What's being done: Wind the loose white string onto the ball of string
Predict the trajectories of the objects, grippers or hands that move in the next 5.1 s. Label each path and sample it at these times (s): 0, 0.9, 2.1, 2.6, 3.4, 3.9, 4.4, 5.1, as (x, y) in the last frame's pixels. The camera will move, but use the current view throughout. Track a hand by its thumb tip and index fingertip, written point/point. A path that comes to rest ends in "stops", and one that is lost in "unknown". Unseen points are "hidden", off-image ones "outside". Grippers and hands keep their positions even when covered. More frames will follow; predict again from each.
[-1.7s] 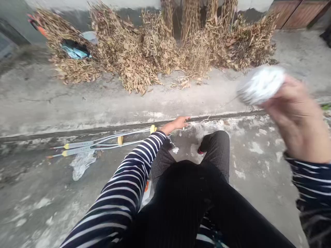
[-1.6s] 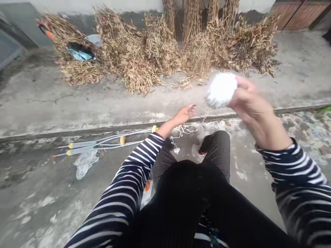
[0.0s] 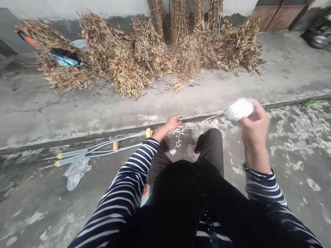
ball of white string: (239, 110) (195, 124) (213, 97) (193, 129) (216, 101) (197, 137) (213, 110) (269, 78)
loose white string: (179, 135) (172, 135) (195, 130) (173, 133) (193, 137) (175, 135) (188, 138) (161, 135)
left hand: (184, 123)/(184, 120) (181, 112)/(177, 120) (194, 137)/(194, 140) (185, 110)/(183, 116) (192, 142)/(191, 146) (189, 116)/(188, 121) (195, 131)/(194, 134) (160, 122)/(158, 128)
right hand: (238, 114)/(247, 100) (198, 130)/(194, 119) (210, 103)/(216, 92) (199, 134)/(192, 121) (214, 106)/(216, 95) (202, 141)/(191, 129) (216, 112)/(214, 104) (268, 78)/(273, 77)

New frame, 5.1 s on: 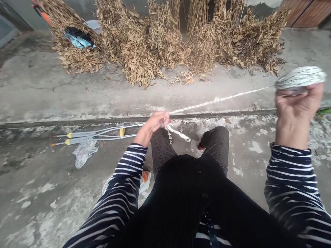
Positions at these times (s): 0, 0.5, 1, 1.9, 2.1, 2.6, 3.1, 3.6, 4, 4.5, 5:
ball of white string: (300, 79) (274, 84) (246, 91) hidden hidden (241, 105) (295, 86) (246, 102) (215, 106) (217, 108) (203, 123)
loose white string: (171, 127) (186, 60) (189, 128) (182, 135) (188, 143) (198, 130) (176, 127) (185, 133) (192, 144) (192, 136) hidden
left hand: (171, 114)/(168, 120) outside/(186, 20) (189, 115)/(187, 114) (182, 131)/(183, 135) (187, 120)/(189, 120) (200, 132)/(199, 134) (185, 108)/(184, 115) (189, 112)/(188, 112) (209, 116)/(210, 113) (193, 136)/(188, 142) unknown

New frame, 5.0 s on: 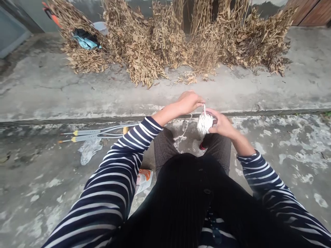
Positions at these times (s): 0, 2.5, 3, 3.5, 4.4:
ball of white string: (205, 123) hidden (203, 105) (198, 131) (200, 128)
loose white string: hidden (182, 136) (194, 128) (183, 132) (185, 134)

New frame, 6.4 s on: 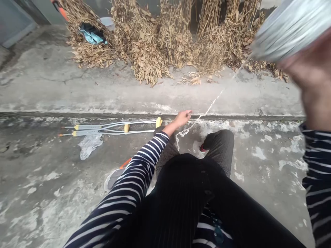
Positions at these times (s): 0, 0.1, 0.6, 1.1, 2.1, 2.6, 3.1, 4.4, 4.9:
ball of white string: hidden hidden (212, 97) (216, 104) (212, 127) (222, 111) (238, 85) (239, 95) (240, 99)
loose white string: (185, 131) (186, 130) (193, 136) (184, 140) (187, 129) (181, 120) (189, 126) (187, 127) (185, 95)
left hand: (193, 115)/(194, 111) (197, 111)/(198, 104) (202, 113)/(201, 118) (194, 127)/(192, 131) (190, 115)/(190, 118) (181, 103)/(181, 108) (194, 115)/(197, 114) (193, 108)/(193, 112) (190, 50)/(191, 53)

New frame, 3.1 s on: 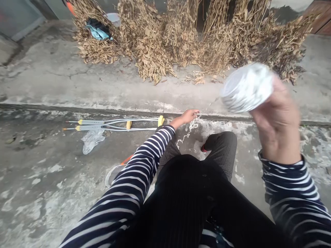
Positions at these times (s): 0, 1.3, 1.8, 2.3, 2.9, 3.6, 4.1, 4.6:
ball of white string: (247, 87) (246, 98) (247, 102) (247, 105) (217, 113) (244, 105) (229, 103) (220, 112)
loose white string: (192, 127) (190, 127) (189, 95) (192, 125) (192, 138) (199, 128) (203, 130) (189, 134)
left hand: (197, 116)/(200, 114) (196, 108)/(196, 112) (197, 49)/(197, 53) (202, 116)/(205, 111) (210, 121)/(210, 124) (197, 131)/(196, 135) (199, 133)/(198, 139) (203, 125)/(202, 131)
right hand: (246, 93)/(251, 69) (246, 99)/(242, 85) unknown

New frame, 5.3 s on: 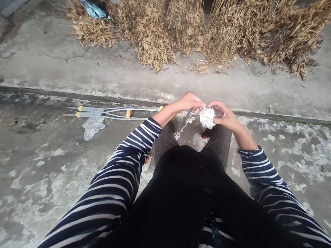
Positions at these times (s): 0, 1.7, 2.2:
ball of white string: (207, 117) hidden (281, 60)
loose white string: (188, 120) (189, 54) (186, 116)
left hand: (207, 107)/(198, 112) outside (185, 110)/(184, 107)

